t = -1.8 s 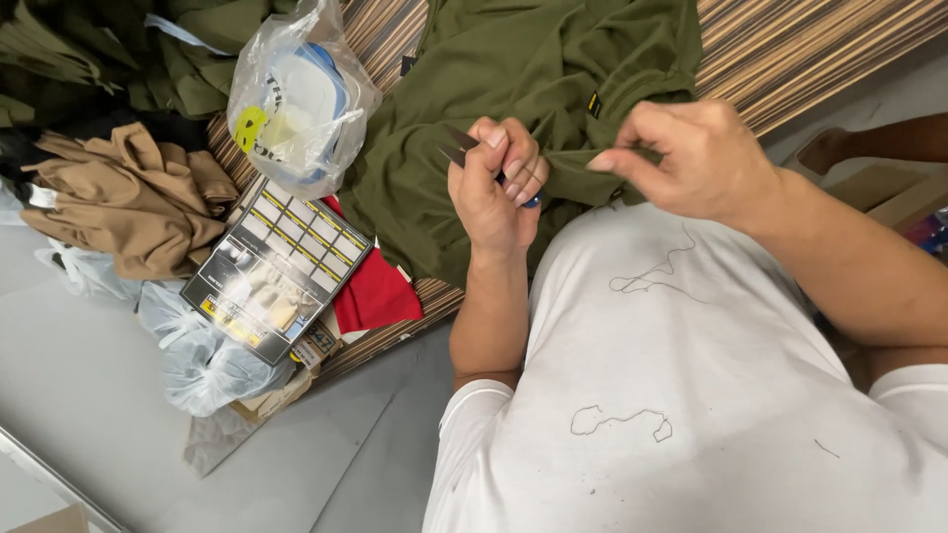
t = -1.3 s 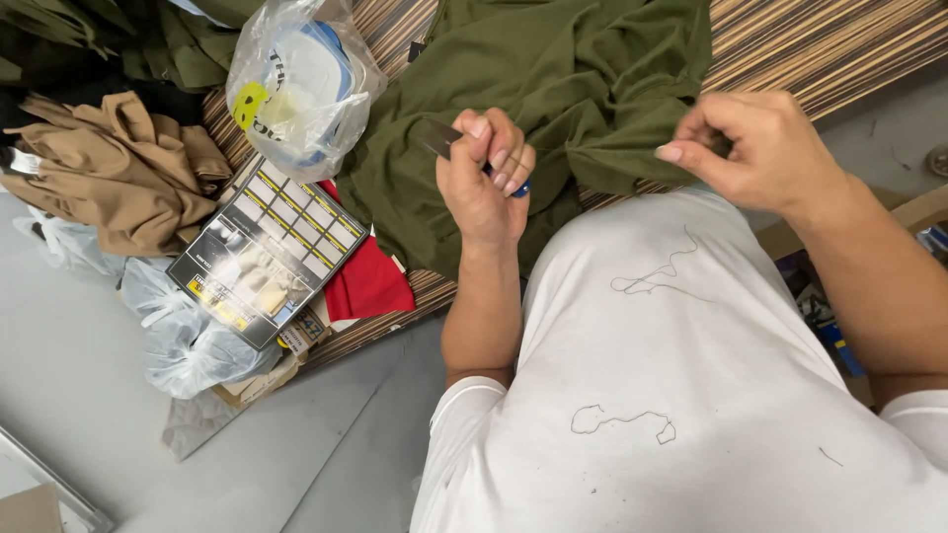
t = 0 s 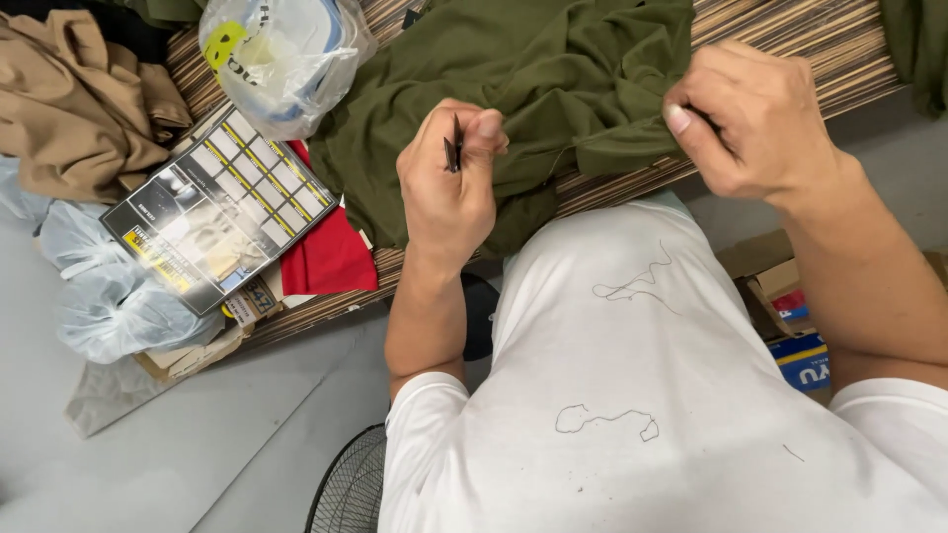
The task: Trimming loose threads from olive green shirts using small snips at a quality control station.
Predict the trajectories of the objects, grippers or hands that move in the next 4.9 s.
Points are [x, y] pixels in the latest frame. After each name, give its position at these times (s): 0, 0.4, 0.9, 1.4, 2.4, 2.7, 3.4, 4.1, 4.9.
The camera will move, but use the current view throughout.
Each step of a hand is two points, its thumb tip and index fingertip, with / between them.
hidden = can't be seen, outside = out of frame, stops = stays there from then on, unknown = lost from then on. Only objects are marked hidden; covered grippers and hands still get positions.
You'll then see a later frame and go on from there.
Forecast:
olive green shirt: [511, 81] [490, 91] [549, 21] [549, 33] [552, 53] [553, 57] [568, 62] [551, 38] [558, 66]
small thread snips with blue handle: [455, 148] [570, 136] [560, 90] [565, 110] [559, 152] [567, 156] [553, 206] [510, 164] [583, 169]
left hand: [485, 121]/[492, 148] [614, 129]/[590, 115] [588, 57]/[581, 88] [580, 75]/[584, 104] [608, 125]/[574, 160] [619, 140]/[584, 159] [598, 150]/[563, 199] [516, 134]/[540, 120] [652, 193]/[663, 180]
right hand: [677, 105]/[681, 118] [657, 97]/[633, 79] [666, 98]/[687, 96] [624, 122]/[620, 94] [641, 111]/[649, 94] [642, 102]/[647, 93] [748, 69]/[754, 73] [669, 154]/[663, 152] [731, 146]/[747, 157]

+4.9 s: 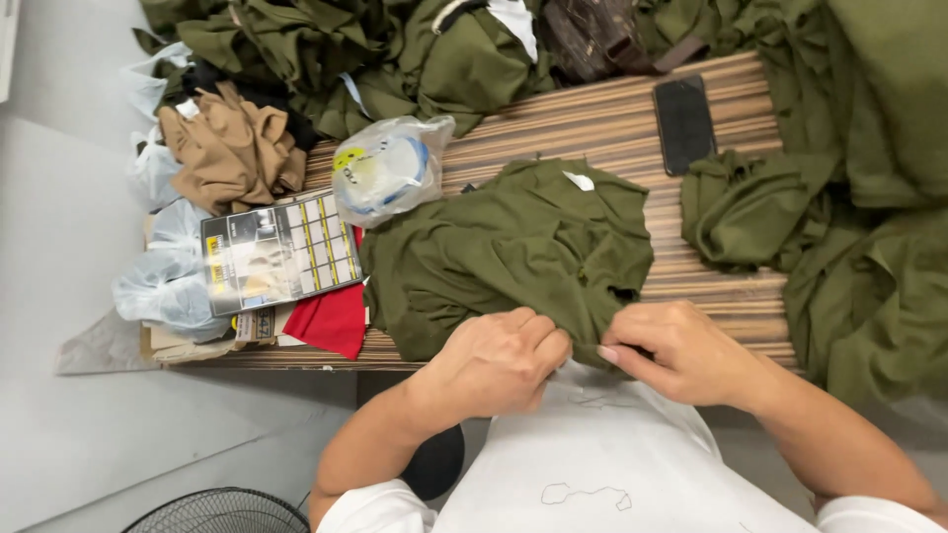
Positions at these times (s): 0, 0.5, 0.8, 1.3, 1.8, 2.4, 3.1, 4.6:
olive green shirt: [511, 259] [503, 260] [500, 261] [505, 258] [507, 263] [503, 260] [505, 264] [485, 278]
small thread snips with blue handle: [508, 325] [537, 340] [523, 341] [517, 310] [500, 316] [576, 303] [579, 330] [520, 347]
left hand: [544, 360]/[553, 354] [544, 332]/[539, 335] [560, 331]/[518, 351] [520, 282]/[532, 318] [513, 281]/[516, 323] [597, 289]/[572, 307] [609, 318]/[578, 340] [551, 334]/[533, 345]
right hand: [603, 350]/[616, 364] [611, 345]/[606, 348] [606, 343]/[609, 351] [591, 311]/[584, 328] [642, 300]/[641, 315] [614, 307]/[621, 301] [615, 322]/[613, 312] [584, 364]/[586, 366]

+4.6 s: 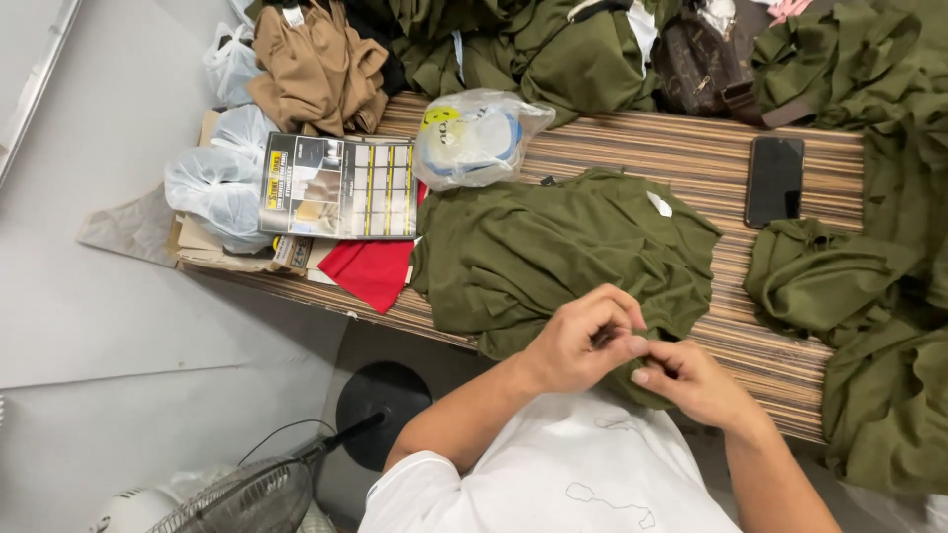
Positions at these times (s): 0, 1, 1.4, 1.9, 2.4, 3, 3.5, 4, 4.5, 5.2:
olive green shirt: [570, 264] [532, 250] [529, 247] [532, 243] [549, 252] [548, 253] [552, 250] [550, 250] [551, 251] [548, 240]
small thread snips with blue handle: [604, 338] [550, 349] [526, 298] [590, 305] [604, 331] [595, 336] [585, 357] [575, 334] [552, 333] [573, 317]
left hand: [643, 333]/[618, 339] [570, 357]/[540, 347] [552, 284]/[550, 318] [619, 329]/[603, 304] [635, 343]/[596, 339] [630, 352]/[587, 344] [617, 374]/[578, 364] [614, 354]/[571, 347] [590, 365]/[549, 347] [591, 313]/[572, 318]
right hand: [636, 373]/[637, 376] [628, 360]/[632, 363] [642, 324]/[637, 338] [634, 328]/[618, 316] [653, 333]/[652, 314] [629, 328]/[635, 317] [661, 336]/[661, 322] [655, 352]/[654, 334] [657, 353]/[661, 333] [609, 358]/[612, 368]

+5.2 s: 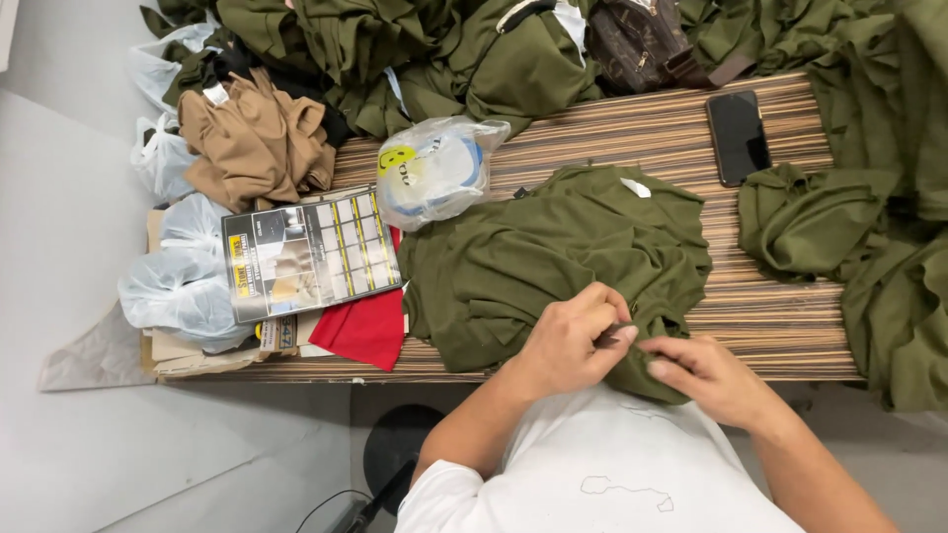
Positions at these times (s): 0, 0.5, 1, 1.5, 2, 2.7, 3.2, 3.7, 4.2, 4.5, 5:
small thread snips with blue handle: [607, 336] [562, 303] [545, 310] [625, 319] [655, 329] hidden hidden hidden hidden hidden [668, 286]
left hand: [626, 328]/[606, 337] [585, 281]/[578, 307] [570, 283]/[553, 319] [651, 290]/[641, 328] [689, 320]/[669, 329] [666, 361]/[646, 357] [633, 302]/[608, 311] [722, 316]/[707, 326] [728, 328]/[710, 349] [707, 313]/[708, 326] [686, 274]/[688, 296]
right hand: [650, 363]/[653, 371] [657, 338]/[671, 357] [709, 347]/[706, 364] [690, 354]/[675, 332] [720, 341]/[720, 352] [732, 313]/[725, 321] [726, 298]/[720, 305] [685, 325]/[679, 308] [700, 363]/[702, 348] [720, 380]/[719, 371] [817, 398]/[817, 391]

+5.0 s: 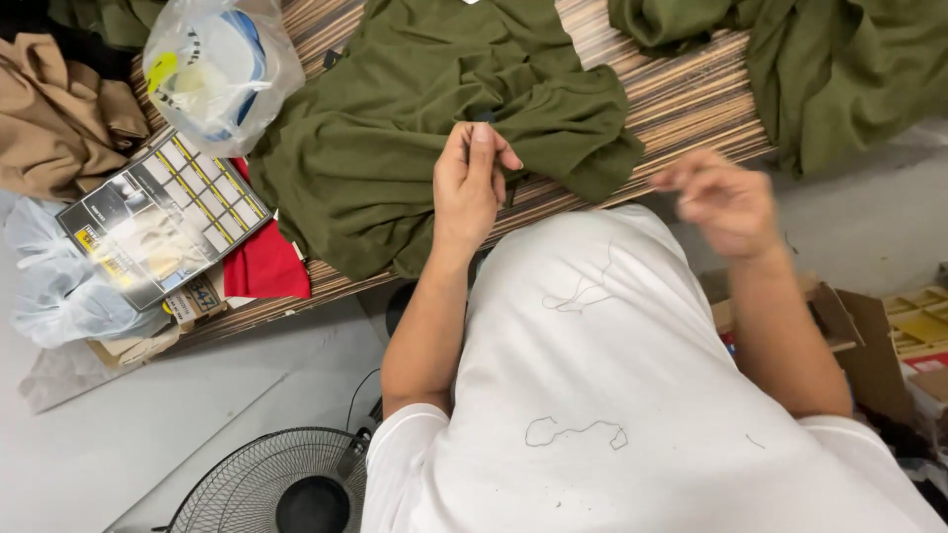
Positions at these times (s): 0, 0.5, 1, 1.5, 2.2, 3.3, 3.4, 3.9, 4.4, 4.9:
olive green shirt: [437, 116] [437, 116] [422, 144] [414, 146] [408, 150] [402, 166] [405, 165] [410, 161] [402, 167] [401, 169]
small thread snips with blue handle: [471, 152] [541, 192] [498, 206] [470, 222] [377, 251] [406, 240] [389, 235] [376, 229] [430, 262] [404, 248]
left hand: [484, 131]/[502, 154] [573, 197]/[532, 212] [516, 196]/[516, 178] [495, 211]/[497, 197] [384, 222]/[384, 227] [422, 229]/[418, 211] [408, 220]/[415, 225] [389, 207]/[397, 224] [438, 236]/[440, 215] [432, 229]/[435, 225]
right hand: [681, 215]/[682, 206] [638, 176]/[631, 146] [553, 128]/[545, 124] [551, 138]/[542, 136] [492, 224]/[490, 186] [470, 247]/[470, 224] [476, 249]/[477, 220] [492, 236]/[486, 175] [475, 250]/[467, 178] [472, 268]/[456, 184]

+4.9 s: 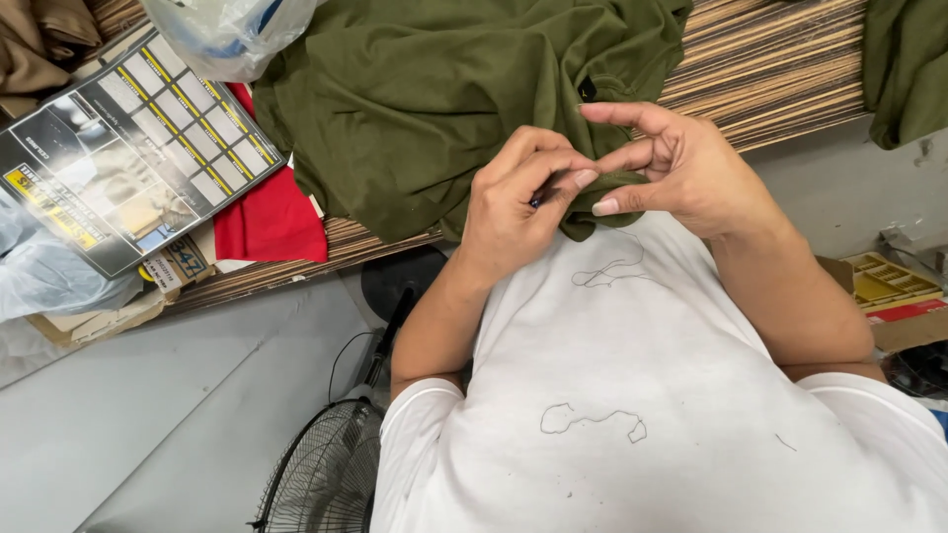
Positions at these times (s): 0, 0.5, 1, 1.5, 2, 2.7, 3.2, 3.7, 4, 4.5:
olive green shirt: [467, 96] [463, 85] [447, 89] [444, 95] [466, 86] [449, 96] [442, 97] [469, 88] [486, 84] [500, 87]
small thread snips with blue handle: [544, 192] [562, 209] [492, 191] [493, 144] [541, 154] [542, 129] [574, 171] [507, 151] [518, 145] [586, 189]
left hand: [587, 168]/[593, 164] [592, 191]/[586, 200] [513, 162]/[524, 193] [502, 85]/[525, 96] [558, 94]/[578, 110] [572, 91]/[579, 110] [602, 179]/[586, 175] [560, 160]/[520, 176] [556, 134]/[547, 164] [634, 167]/[644, 183]
right hand: [600, 219]/[587, 114] [570, 193]/[578, 184] [577, 209]/[563, 188] [579, 84]/[592, 63] [594, 115]/[607, 107] [613, 150]/[608, 150] [628, 144]/[605, 142] [629, 173]/[606, 170] [618, 141]/[601, 134] [653, 121]/[649, 106]

